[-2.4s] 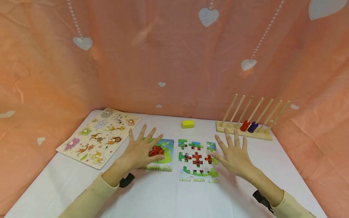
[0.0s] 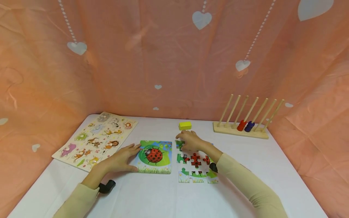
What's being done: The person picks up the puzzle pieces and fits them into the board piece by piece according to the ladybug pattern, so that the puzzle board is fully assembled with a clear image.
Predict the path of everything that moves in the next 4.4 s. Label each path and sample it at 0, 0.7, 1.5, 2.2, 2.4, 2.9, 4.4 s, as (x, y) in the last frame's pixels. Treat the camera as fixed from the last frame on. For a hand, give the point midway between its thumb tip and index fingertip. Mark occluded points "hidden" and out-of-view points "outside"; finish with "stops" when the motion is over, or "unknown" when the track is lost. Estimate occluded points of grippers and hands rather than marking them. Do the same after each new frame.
green and blue corner puzzle piece: (179, 144) (180, 144) (180, 143) (180, 143) (180, 143) (182, 142) (145, 145)
right hand: (176, 144) (175, 145) (176, 144) (176, 145) (176, 145) (177, 144) (144, 147)

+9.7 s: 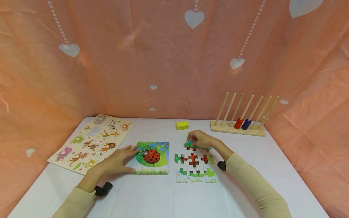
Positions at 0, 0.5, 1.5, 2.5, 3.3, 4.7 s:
blue, green and red edge puzzle piece: (190, 145) (176, 144) (152, 146) stops
right hand: (188, 144) (173, 142) (149, 147) (147, 147) (147, 148) (144, 160)

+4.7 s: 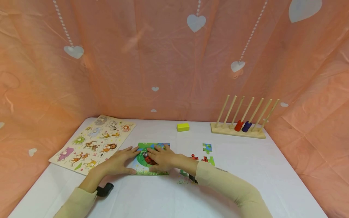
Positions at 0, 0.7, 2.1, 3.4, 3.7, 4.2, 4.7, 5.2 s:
mostly blue corner puzzle piece: (207, 148) (207, 148) (207, 147) (207, 146) (208, 146) (207, 146) (188, 143) (169, 146)
right hand: (145, 161) (144, 165) (205, 148) (205, 146) (207, 146) (206, 145) (187, 141) (169, 144)

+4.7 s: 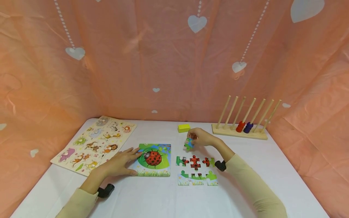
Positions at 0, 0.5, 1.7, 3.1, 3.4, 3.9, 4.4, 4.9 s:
mostly blue corner puzzle piece: (189, 144) (170, 147) (163, 147) (166, 150) (165, 151) (165, 150) stops
right hand: (188, 142) (170, 145) (159, 151) (158, 152) (160, 154) (160, 156) (160, 155) (161, 161)

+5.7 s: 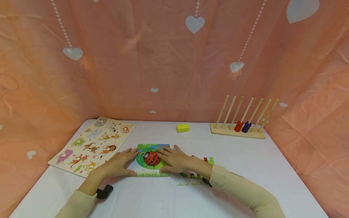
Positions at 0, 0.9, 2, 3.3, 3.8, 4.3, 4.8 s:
green puzzle piece with ladybug head: hidden hidden (179, 160) (180, 160) (158, 154) (146, 156) (143, 158)
right hand: (156, 162) (168, 158) (176, 162) (176, 157) (156, 150) (143, 153) (141, 157)

